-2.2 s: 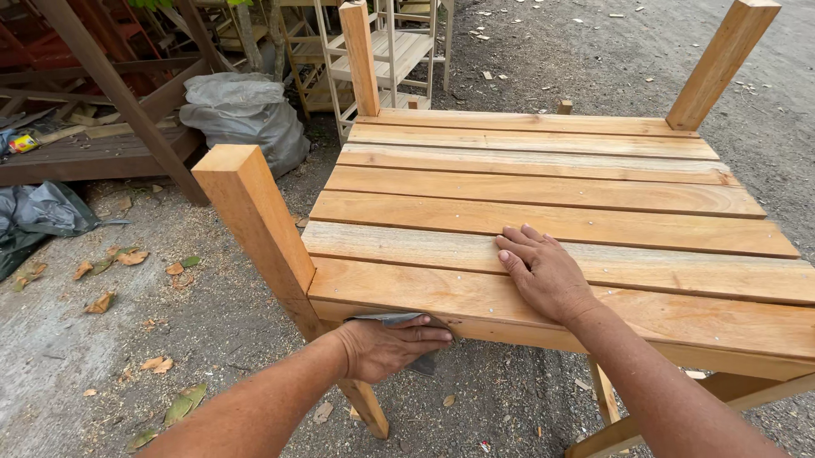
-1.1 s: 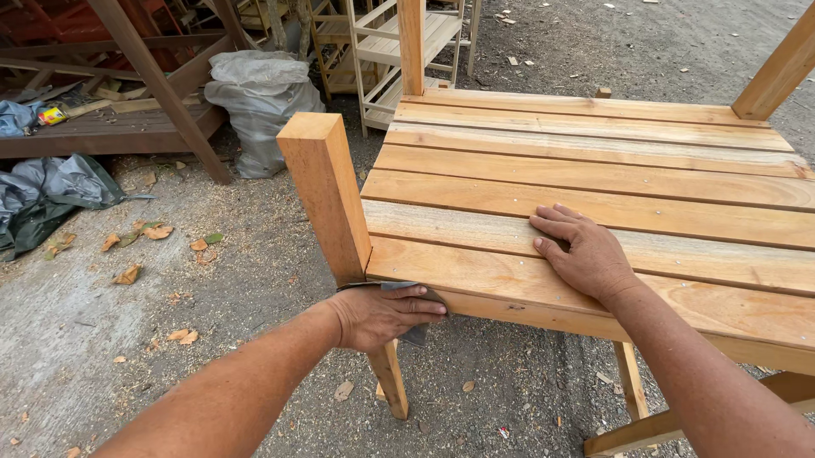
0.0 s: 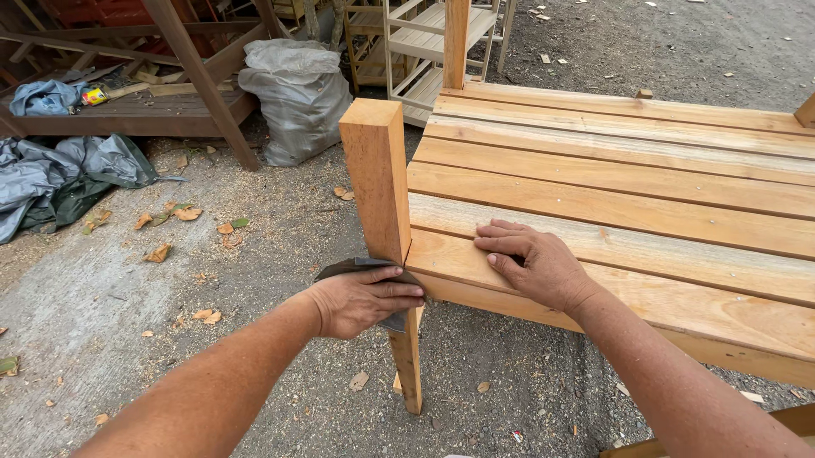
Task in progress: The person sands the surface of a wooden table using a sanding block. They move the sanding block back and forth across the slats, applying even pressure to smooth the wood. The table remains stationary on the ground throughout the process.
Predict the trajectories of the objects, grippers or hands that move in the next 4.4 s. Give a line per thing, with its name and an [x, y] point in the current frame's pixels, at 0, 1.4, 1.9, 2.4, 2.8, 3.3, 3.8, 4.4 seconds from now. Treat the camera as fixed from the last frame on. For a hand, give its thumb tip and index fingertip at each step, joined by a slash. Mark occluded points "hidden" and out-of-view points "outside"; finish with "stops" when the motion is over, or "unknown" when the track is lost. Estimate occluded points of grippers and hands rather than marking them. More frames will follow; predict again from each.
gray sandpaper sheet: [376, 285] [487, 301] [512, 268] [556, 285] [453, 247] [473, 239] [425, 232] [433, 217]
left hand: [367, 323]/[389, 309] [470, 335]/[503, 323] [521, 309]/[544, 264] [563, 327]/[586, 281] [498, 263]/[493, 238] [515, 242]/[493, 217] [473, 226]/[460, 202] [478, 216]/[464, 202]
right hand: [488, 258]/[477, 244] [505, 232]/[494, 225] [553, 197]/[518, 202] [602, 199]/[560, 204] [675, 214]/[634, 216] [679, 215]/[640, 216] [644, 225]/[619, 226] [640, 229]/[619, 228]

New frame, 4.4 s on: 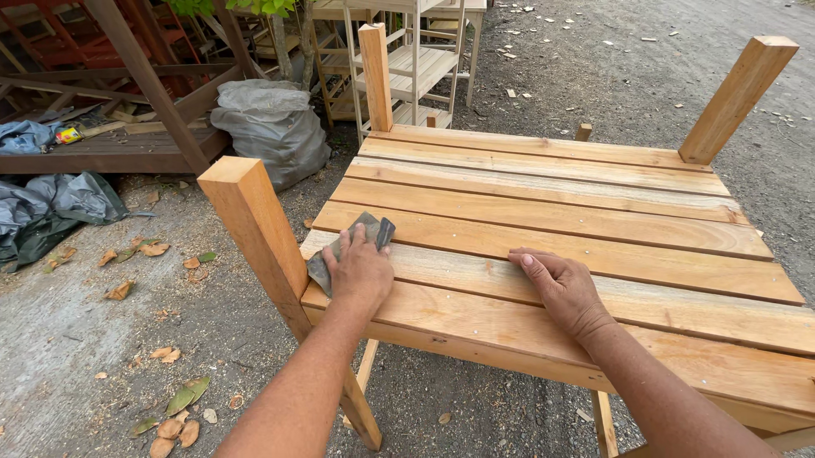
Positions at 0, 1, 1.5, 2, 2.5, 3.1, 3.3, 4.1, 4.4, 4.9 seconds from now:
gray sandpaper sheet: [350, 251] [391, 263] [430, 269] [458, 273] [448, 280] [449, 271] [403, 251] [435, 238] [428, 232] [454, 239]
left hand: [389, 249]/[382, 236] [426, 266]/[422, 249] [460, 279]/[463, 254] [486, 287]/[485, 261] [471, 289]/[468, 260] [481, 290]/[486, 257] [439, 255]/[437, 236] [459, 255]/[475, 247] [442, 252]/[463, 251] [466, 259]/[481, 264]
right hand: [522, 258]/[513, 257] [524, 256]/[514, 258] [529, 254]/[516, 257] [528, 252]/[516, 255] [526, 254]/[515, 257] [527, 254]/[517, 258] [530, 255]/[518, 260] [570, 236]/[551, 238] [560, 240]/[544, 248] [556, 245]/[542, 249]

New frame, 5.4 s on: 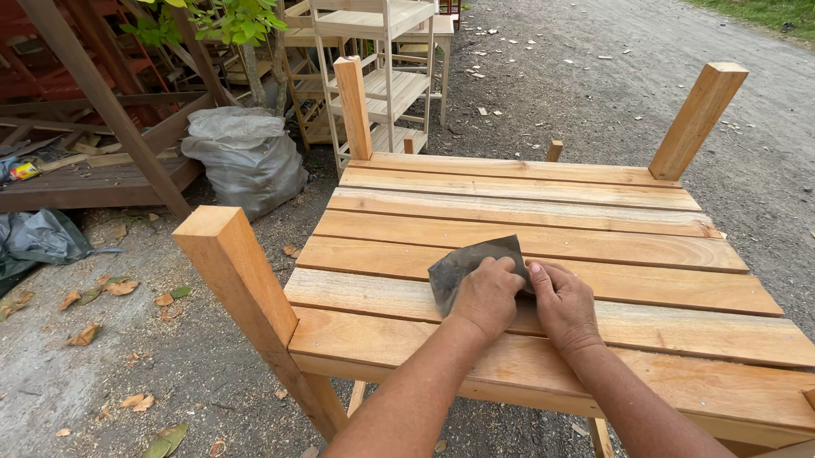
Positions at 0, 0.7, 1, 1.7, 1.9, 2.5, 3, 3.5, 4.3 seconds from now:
gray sandpaper sheet: [476, 270] [398, 261] [455, 267] [468, 267] [391, 260] [405, 263] [425, 265] [444, 267] [536, 278]
left hand: [503, 290]/[514, 294] [416, 282]/[438, 284] [475, 286]/[495, 287] [483, 287]/[504, 288] [419, 280]/[435, 278] [430, 283]/[446, 279] [442, 284]/[460, 285] [464, 288]/[482, 286] [560, 304]/[578, 300]
right hand: [532, 267]/[526, 266] [543, 262]/[529, 265] [549, 259]/[536, 260] [557, 258]/[541, 258] [557, 259]/[538, 261] [554, 258]/[536, 258] [599, 256]/[569, 247] [632, 263]/[606, 254] [652, 269]/[621, 256]

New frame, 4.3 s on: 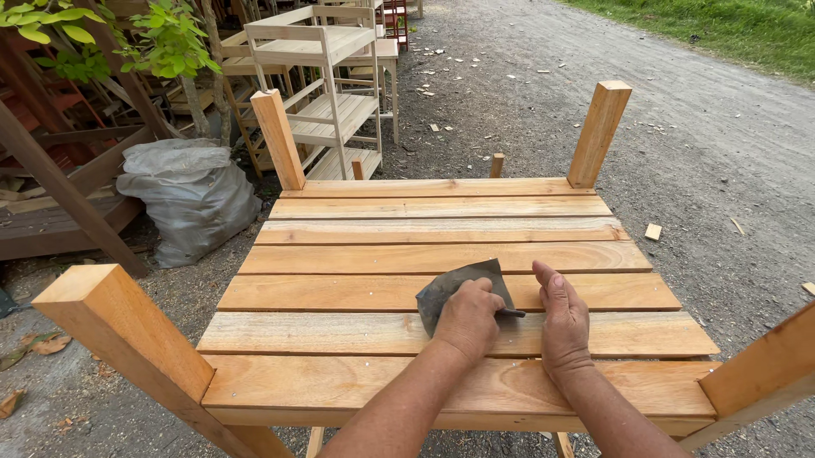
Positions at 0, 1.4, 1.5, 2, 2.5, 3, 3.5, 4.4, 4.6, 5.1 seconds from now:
gray sandpaper sheet: [465, 293] [282, 293] [285, 297] [287, 284] [326, 289] [316, 293] [315, 292] [383, 312] [287, 311] [341, 327]
left hand: [488, 315]/[504, 310] [310, 294]/[306, 279] [321, 296]/[315, 290] [326, 272]/[327, 266] [360, 289]/[362, 273] [347, 287]/[348, 275] [350, 289]/[348, 274] [415, 322]/[418, 292] [320, 308]/[324, 288] [374, 331]/[377, 309]
right hand: [560, 275]/[538, 264] [476, 273]/[467, 272] [476, 271]/[465, 273] [481, 273]/[467, 275] [479, 271]/[466, 276] [473, 276]/[460, 280] [471, 275]/[458, 282] [473, 269]/[462, 276] stops

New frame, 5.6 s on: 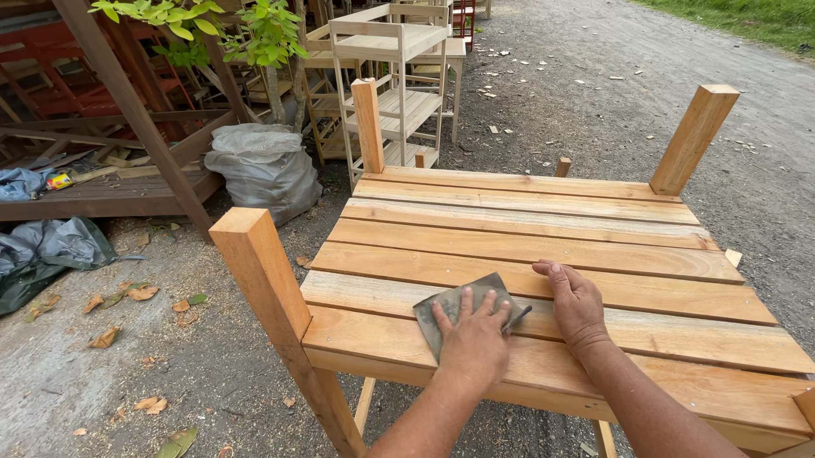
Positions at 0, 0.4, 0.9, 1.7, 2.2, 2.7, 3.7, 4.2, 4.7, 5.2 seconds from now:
gray sandpaper sheet: [467, 313] [411, 294] [376, 283] [511, 294] [531, 302] [546, 313] [508, 322] [489, 324] [492, 321] [458, 296]
left hand: [494, 329]/[498, 301] [448, 296]/[447, 274] [415, 276]/[408, 260] [538, 312]/[544, 285] [557, 325]/[569, 290] [594, 337]/[592, 312] [553, 335]/[544, 308] [525, 338]/[514, 315] [528, 334]/[521, 310] [493, 305]/[490, 281]
right hand: [553, 262]/[535, 266] [601, 278]/[578, 280] [594, 280]/[573, 282] [588, 280]/[574, 269] [606, 278]/[587, 267] [757, 298]/[716, 290] [738, 294]/[697, 289] [731, 292]/[696, 290] [650, 290]/[627, 290] [552, 305]/[562, 275]

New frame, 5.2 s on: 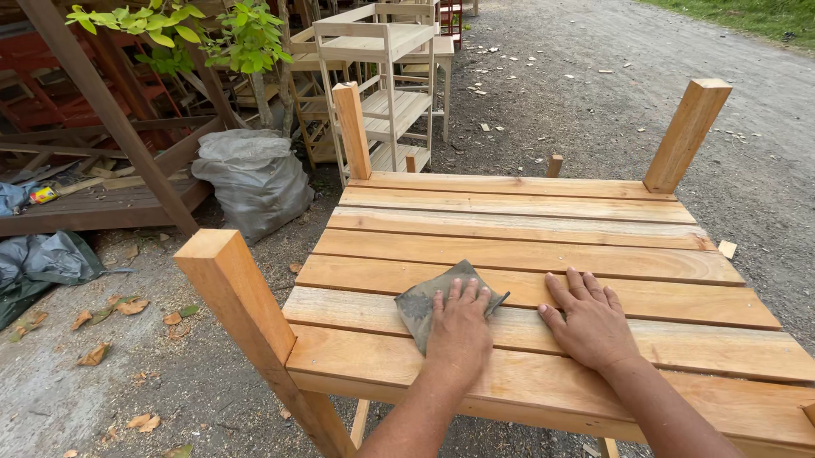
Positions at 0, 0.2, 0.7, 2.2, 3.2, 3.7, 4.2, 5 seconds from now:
gray sandpaper sheet: [447, 302] [374, 285] [407, 278] [364, 250] [327, 233] [372, 221] [355, 224] [389, 206]
left hand: [482, 310]/[479, 285] [409, 287]/[407, 269] [440, 283]/[442, 268] [400, 240]/[388, 229] [358, 223]/[348, 214] [402, 219]/[398, 209] [385, 219]/[378, 207] [419, 202]/[415, 191]
right hand: [542, 307]/[551, 276] [514, 302]/[526, 271] [518, 291]/[530, 263] [486, 263]/[491, 236] [475, 243]/[480, 221] [471, 239]/[477, 218] stops

